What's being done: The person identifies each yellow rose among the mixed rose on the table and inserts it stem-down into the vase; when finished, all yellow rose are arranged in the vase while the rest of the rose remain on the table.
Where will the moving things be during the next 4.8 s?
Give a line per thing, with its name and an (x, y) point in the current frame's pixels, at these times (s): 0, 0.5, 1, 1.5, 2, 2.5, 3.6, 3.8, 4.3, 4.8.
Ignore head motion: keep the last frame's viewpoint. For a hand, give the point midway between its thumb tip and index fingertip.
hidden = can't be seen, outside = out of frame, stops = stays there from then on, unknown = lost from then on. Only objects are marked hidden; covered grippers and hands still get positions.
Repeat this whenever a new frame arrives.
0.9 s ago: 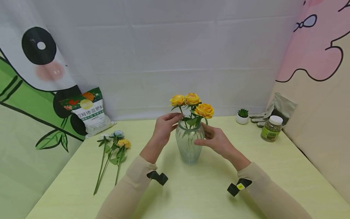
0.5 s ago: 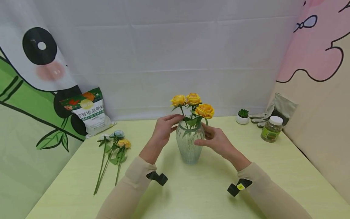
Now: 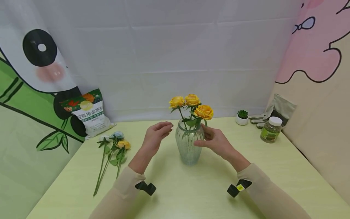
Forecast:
yellow rose: (121, 154) (121, 154) (119, 156) (119, 156) (123, 155) (126, 154) (127, 137) (126, 134) (118, 121) (123, 108)
left hand: (166, 125) (140, 135) (121, 142) (116, 152) (120, 152) (124, 146) (120, 125) (118, 121) (108, 113) (109, 103)

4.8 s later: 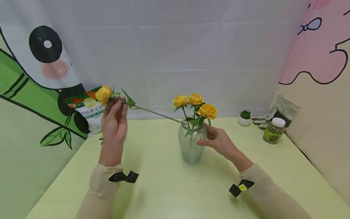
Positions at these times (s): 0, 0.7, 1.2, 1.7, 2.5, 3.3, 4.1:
yellow rose: (131, 104) (144, 96) (156, 98) (159, 98) (169, 105) (177, 105) hidden
left hand: (114, 101) (126, 92) (139, 95) (142, 93) (155, 100) (167, 105) unknown

